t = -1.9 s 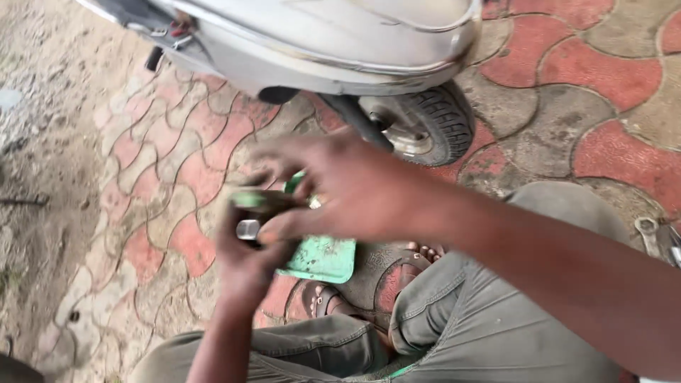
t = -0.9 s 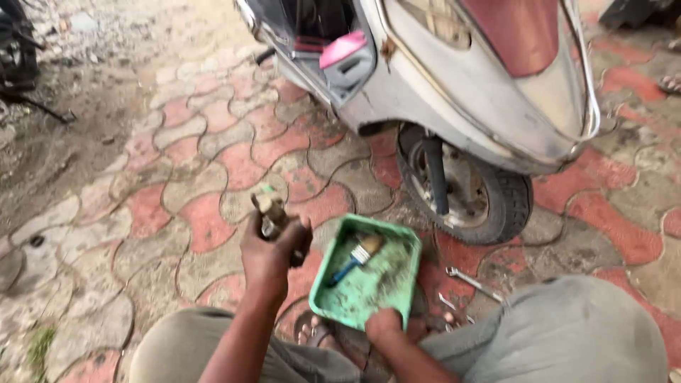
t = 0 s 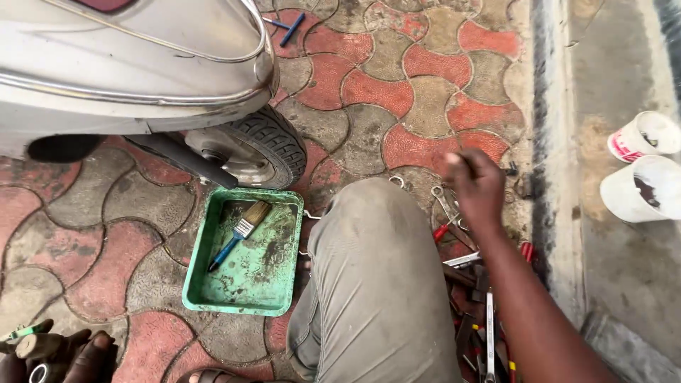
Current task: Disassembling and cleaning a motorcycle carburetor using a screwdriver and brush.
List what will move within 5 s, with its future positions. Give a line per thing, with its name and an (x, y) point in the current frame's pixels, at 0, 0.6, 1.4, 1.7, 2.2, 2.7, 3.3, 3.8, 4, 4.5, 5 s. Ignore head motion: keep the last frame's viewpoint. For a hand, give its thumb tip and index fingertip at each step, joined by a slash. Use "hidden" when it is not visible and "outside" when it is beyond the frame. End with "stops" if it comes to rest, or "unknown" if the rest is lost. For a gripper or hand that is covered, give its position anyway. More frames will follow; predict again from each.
metal carburetor with green connector: (48, 360) (83, 325) outside outside outside outside (36, 283) (49, 275) (43, 275) (51, 275) (73, 266)
red-handled screwdriver: (526, 254) (383, 291) (158, 348) (170, 359) (247, 295) (220, 314) (193, 334) (182, 342) (183, 341) (187, 325) (188, 336)
left hand: (101, 328)/(54, 318) (76, 303)/(73, 296) outside outside outside outside outside/(35, 239) outside/(35, 236) outside/(37, 234) outside/(54, 232) (17, 250)/(69, 228)
right hand: (434, 179)/(431, 181) (409, 172)/(408, 179) (168, 369)/(164, 345) (166, 367)/(157, 331) (256, 304)/(234, 279) (320, 134)/(306, 131) (201, 349)/(188, 339) (192, 358)/(177, 344) (195, 340)/(176, 352) (196, 339)/(190, 316) (191, 340)/(185, 312)

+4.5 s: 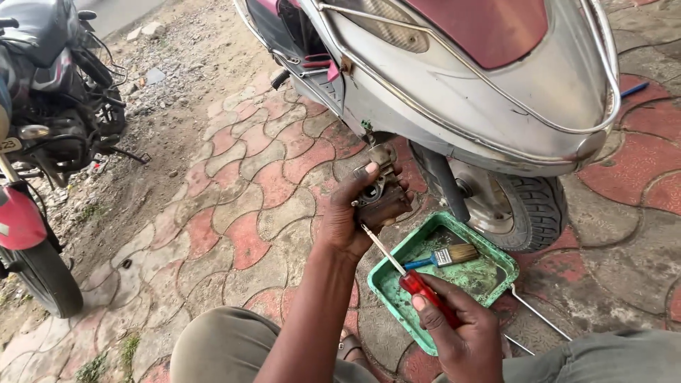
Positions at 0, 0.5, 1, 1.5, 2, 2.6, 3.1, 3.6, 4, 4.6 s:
metal carburetor with green connector: (380, 193) (393, 196) (406, 185) (391, 178) (387, 182) (404, 193) (388, 191) (389, 197) (458, 239) (414, 231)
red-handled screwdriver: (409, 279) (406, 287) (427, 277) (417, 270) (442, 258) (444, 277) (441, 265) (471, 280) (514, 292) (445, 312)
left hand: (373, 166)/(393, 166) (382, 169)/(401, 169) (401, 156)/(416, 153) (390, 152)/(406, 147) (377, 155)/(395, 147) (404, 170)/(417, 145) (384, 171)/(395, 141) (383, 177)/(398, 141) (464, 230)/(484, 200) (410, 202)/(419, 199)
right hand: (422, 298)/(419, 277) (419, 296)/(417, 270) (428, 283)/(434, 255) (420, 291)/(426, 273) (448, 275)/(439, 258) (450, 281)/(419, 278) (457, 270)/(441, 265) (432, 291)/(446, 302) (450, 282)/(477, 289) (443, 288)/(459, 299)

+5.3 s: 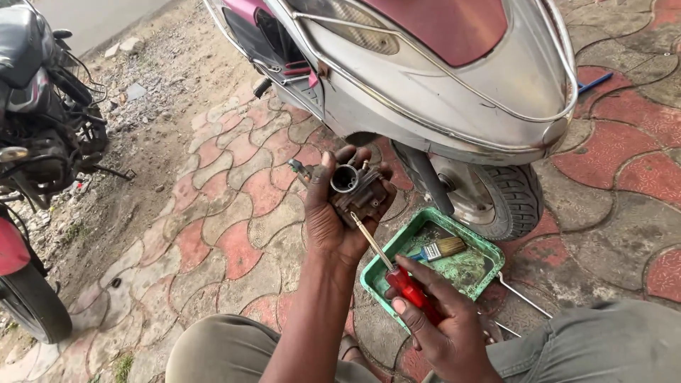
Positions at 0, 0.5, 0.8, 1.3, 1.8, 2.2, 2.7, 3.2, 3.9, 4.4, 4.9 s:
metal carburetor with green connector: (355, 190) (354, 193) (353, 196) (340, 190) (345, 200) (357, 205) (346, 206) (331, 203) (296, 194) (340, 190) (358, 200)
red-handled screwdriver: (396, 274) (392, 277) (393, 277) (405, 264) (416, 252) (431, 255) (413, 260) (413, 248) (379, 232) (414, 229) (434, 244)
left hand: (323, 159)/(350, 149) (327, 164)/(350, 154) (325, 171)/(346, 159) (320, 165)/(338, 161) (320, 176)/(339, 173) (322, 181)/(344, 174) (328, 177)/(345, 174) (302, 181)/(319, 172) (272, 173)/(292, 166) (320, 167)/(332, 163) (347, 174)/(372, 171)
right hand: (400, 304)/(404, 258) (403, 296)/(404, 257) (402, 298)/(401, 260) (405, 288)/(416, 251) (430, 263)/(419, 251) (441, 264)/(430, 251) (433, 271)/(401, 284) (474, 248)/(430, 254) (431, 246)/(421, 241) (449, 229)/(434, 230) (466, 262)/(439, 264)

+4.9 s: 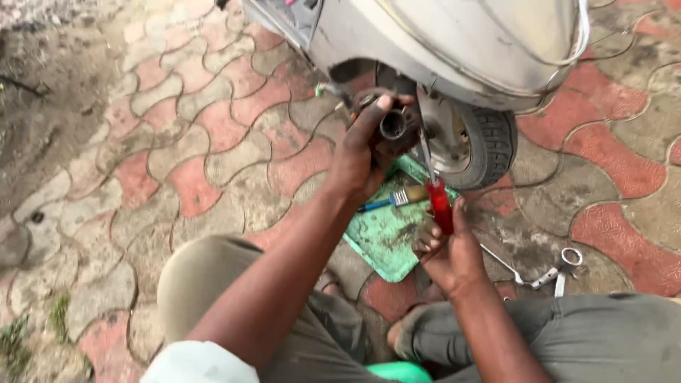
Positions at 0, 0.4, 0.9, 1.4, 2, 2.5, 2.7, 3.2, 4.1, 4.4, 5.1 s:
metal carburetor with green connector: (390, 128) (360, 106) (358, 125) (363, 129) (374, 135) (386, 140) (393, 149) (393, 155) stops
red-handled screwdriver: (435, 185) (421, 179) (413, 189) (415, 192) (420, 203) (426, 200) (428, 210) (428, 219) (437, 203) stops
left hand: (387, 95)/(408, 96) (345, 89)/(361, 83) (343, 107)/(352, 104) (354, 109)/(359, 107) (365, 112)/(371, 110) (379, 118)/(384, 118) (395, 126)/(401, 128) (395, 134)/(401, 139) stops
right hand: (467, 202)/(437, 205) (465, 186)/(431, 193) (424, 200)/(420, 191) (432, 186)/(407, 207) (432, 189)/(414, 215) (421, 190)/(410, 199) (415, 197)/(416, 205) (408, 193)/(414, 193) (422, 165)/(423, 167) (420, 168)/(422, 169) (416, 168)/(422, 165)

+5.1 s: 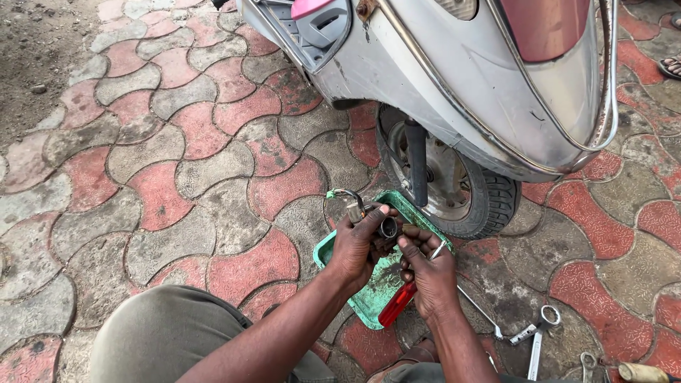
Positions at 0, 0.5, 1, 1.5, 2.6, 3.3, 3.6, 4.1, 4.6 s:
metal carburetor with green connector: (382, 230) (384, 230) (385, 229) (385, 231) (353, 217) (360, 215) (348, 208) stops
red-handled screwdriver: (413, 283) (415, 282) (412, 283) (417, 282) (431, 294) (412, 296) (383, 283) (367, 285) (367, 282)
left hand: (383, 209)/(388, 213) (386, 207)/(387, 210) (387, 209)/(387, 207) (390, 209)/(391, 209) (356, 195)/(350, 203) (366, 182)/(377, 190) (340, 174)/(351, 183) (331, 181)/(363, 191) (331, 181)/(348, 191)
right hand: (400, 242)/(406, 237) (410, 239)/(407, 239) (403, 241)/(405, 241) (408, 242)/(407, 240) (408, 263)/(408, 269) (432, 270)/(423, 268) (382, 299)/(403, 252) (363, 304)/(369, 272) (379, 297)/(364, 284)

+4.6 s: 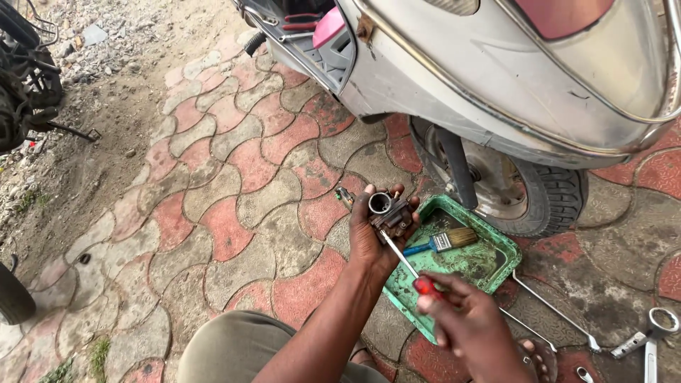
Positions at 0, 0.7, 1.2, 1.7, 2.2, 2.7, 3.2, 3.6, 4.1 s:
metal carburetor with green connector: (387, 213) (373, 209) (376, 209) (400, 215) (399, 220) (395, 219) (393, 218) (395, 214) (401, 210)
red-handled screwdriver: (421, 283) (433, 253) (439, 250) (454, 269) (450, 271) (448, 269) (449, 266) (450, 269) (447, 277)
left hand: (367, 185)/(387, 192) (349, 190)/(375, 188) (353, 189)/(375, 190) (379, 192)/(394, 194) (383, 197)/(384, 204) (378, 196)/(385, 200) (376, 194)/(391, 198) (377, 191)/(393, 194) (384, 188)/(399, 189)
right hand: (435, 298)/(419, 286) (464, 284)/(466, 265) (496, 259)/(476, 269) (512, 284)/(484, 281) (486, 299)/(488, 280) (493, 285)/(472, 293) (498, 287)/(487, 281) (493, 276)/(471, 277) (467, 279)/(454, 275)

